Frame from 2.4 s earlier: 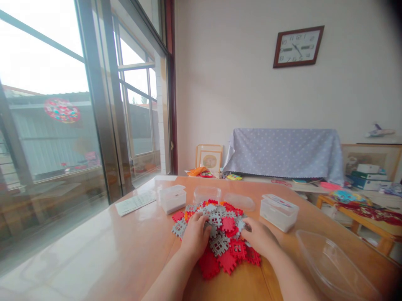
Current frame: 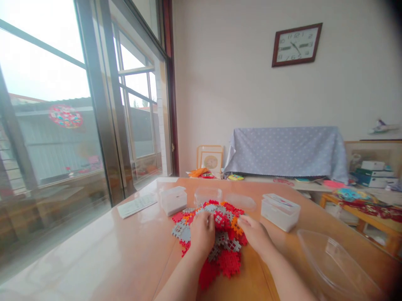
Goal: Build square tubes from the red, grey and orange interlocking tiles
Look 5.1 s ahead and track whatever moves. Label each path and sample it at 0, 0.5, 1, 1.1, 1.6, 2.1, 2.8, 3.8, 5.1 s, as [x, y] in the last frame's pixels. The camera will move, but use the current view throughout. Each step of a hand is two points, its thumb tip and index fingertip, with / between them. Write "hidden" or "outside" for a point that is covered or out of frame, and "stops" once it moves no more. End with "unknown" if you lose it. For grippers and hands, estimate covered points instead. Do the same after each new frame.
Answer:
left hand: [212, 217]/[213, 222] [209, 215]/[210, 212] [239, 220]/[240, 214] [245, 222]/[245, 218] [234, 233]/[237, 230] [228, 242]/[233, 243] [237, 239]/[230, 215] [210, 207]/[211, 203] [219, 219]/[212, 204]
right hand: [240, 219]/[238, 216] [238, 218]/[236, 211] [263, 210]/[256, 212] [265, 209]/[258, 210] [275, 208]/[275, 208] [263, 213]/[264, 225] [239, 218]/[234, 215] [234, 226]/[229, 221] [252, 207]/[251, 205]

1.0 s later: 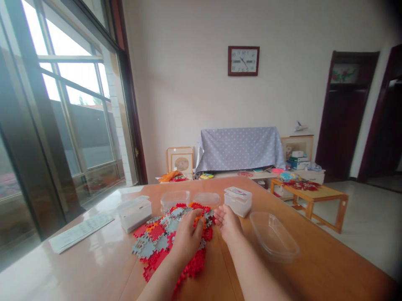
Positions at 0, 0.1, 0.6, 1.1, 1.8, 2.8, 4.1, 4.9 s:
left hand: [201, 221]/[203, 215] [206, 221]/[207, 217] [196, 235]/[200, 232] [191, 246]/[196, 246] [198, 240]/[191, 218] [172, 214]/[173, 210] [184, 224]/[177, 210] [178, 230]/[182, 221]
right hand: [224, 205]/[219, 208] [224, 204]/[220, 206] [232, 202]/[232, 201] [222, 208]/[224, 219] [197, 220]/[195, 217] [193, 229]/[189, 225] [213, 205]/[213, 203] [200, 224]/[200, 212]

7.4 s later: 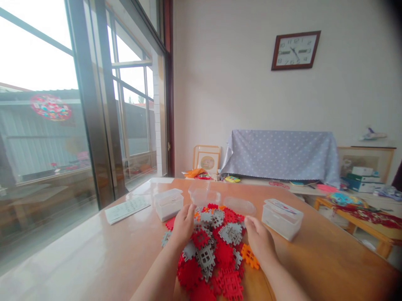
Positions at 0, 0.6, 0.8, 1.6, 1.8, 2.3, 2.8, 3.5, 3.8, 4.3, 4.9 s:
red interlocking tile: hidden hidden hidden hidden hidden hidden hidden [191, 216] [192, 211] [197, 211] [184, 203]
left hand: [195, 206]/[199, 211] [206, 219]/[206, 217] [208, 217]/[210, 212] [175, 219]/[176, 221] [176, 221]/[176, 222] [182, 218]/[181, 221] [190, 217]/[185, 218] [198, 223]/[191, 214] [201, 217]/[194, 211] [206, 219]/[200, 211] [196, 208]/[192, 206]
right hand: [247, 220]/[245, 219] [240, 226]/[242, 219] [240, 223]/[239, 216] outside/[179, 270] [200, 292]/[190, 253] [210, 256]/[205, 239] [209, 259]/[204, 240] [209, 259]/[204, 239] [209, 259]/[204, 240] [210, 260]/[204, 240] [211, 257]/[206, 236]

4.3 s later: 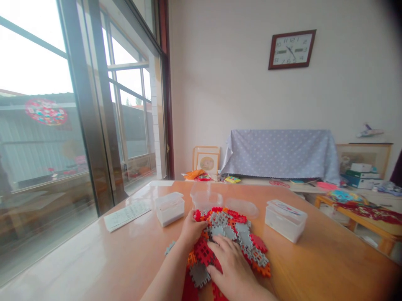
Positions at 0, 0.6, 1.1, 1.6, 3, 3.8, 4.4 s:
red interlocking tile: [199, 216] [186, 208] [203, 217] hidden hidden hidden hidden
orange interlocking tile: [264, 269] [264, 269] [264, 269] [264, 269] [212, 230] hidden hidden
left hand: [209, 223]/[203, 215] [199, 213]/[194, 211] [214, 219]/[212, 216] [195, 217]/[193, 212] [213, 237]/[212, 223] [240, 292]/[232, 234] [222, 270]/[222, 233]
right hand: [215, 267]/[208, 246] [216, 265]/[210, 241] [240, 233]/[235, 223] [244, 231]/[242, 224] [236, 238]/[231, 237] [264, 222]/[261, 225] [267, 226]/[266, 226]

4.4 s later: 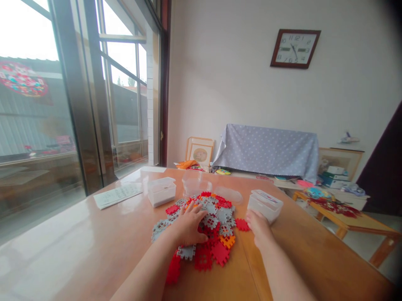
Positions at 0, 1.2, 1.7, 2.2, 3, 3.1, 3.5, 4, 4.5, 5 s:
red interlocking tile: [242, 225] [246, 225] [253, 236] [256, 237] [256, 237] [256, 237] [256, 237] [255, 237] [255, 236] [249, 236]
red interlocking tile: hidden hidden hidden hidden [211, 217] [214, 219] [235, 216] [255, 232] [254, 233] [249, 232]
left hand: [205, 243]/[208, 214] [204, 221]/[207, 213] [201, 218]/[203, 210] [205, 225]/[209, 214] [205, 213]/[207, 203] [208, 214]/[209, 204] [208, 214]/[210, 208] [201, 209]/[203, 206] stops
right hand: [248, 210]/[248, 210] [245, 229]/[244, 228] [252, 238]/[251, 234] unknown

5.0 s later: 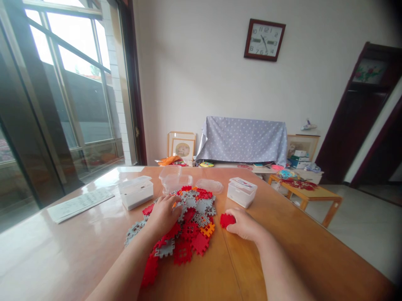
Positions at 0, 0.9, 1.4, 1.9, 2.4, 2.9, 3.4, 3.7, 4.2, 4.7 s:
small lidded plastic box with label: [242, 192] [242, 192] [240, 191] [238, 194] [218, 190] [171, 181] [141, 175] [130, 180] [128, 177] [128, 177]
left hand: [180, 206]/[182, 202] [180, 207]/[182, 202] [181, 205]/[183, 202] [179, 206]/[181, 202] [155, 195]/[158, 193] [113, 191]/[119, 187] [96, 196]/[114, 192] [94, 200]/[113, 193] [98, 196]/[119, 192] [139, 185]/[143, 184]
right hand: [230, 228]/[227, 220] [227, 222]/[225, 208] [245, 200]/[248, 191] [247, 199]/[246, 198] [228, 196]/[228, 195] [179, 183]/[182, 183] [148, 174]/[149, 176] [137, 177]/[137, 177] [144, 186]/[145, 182] [233, 198]/[231, 195]

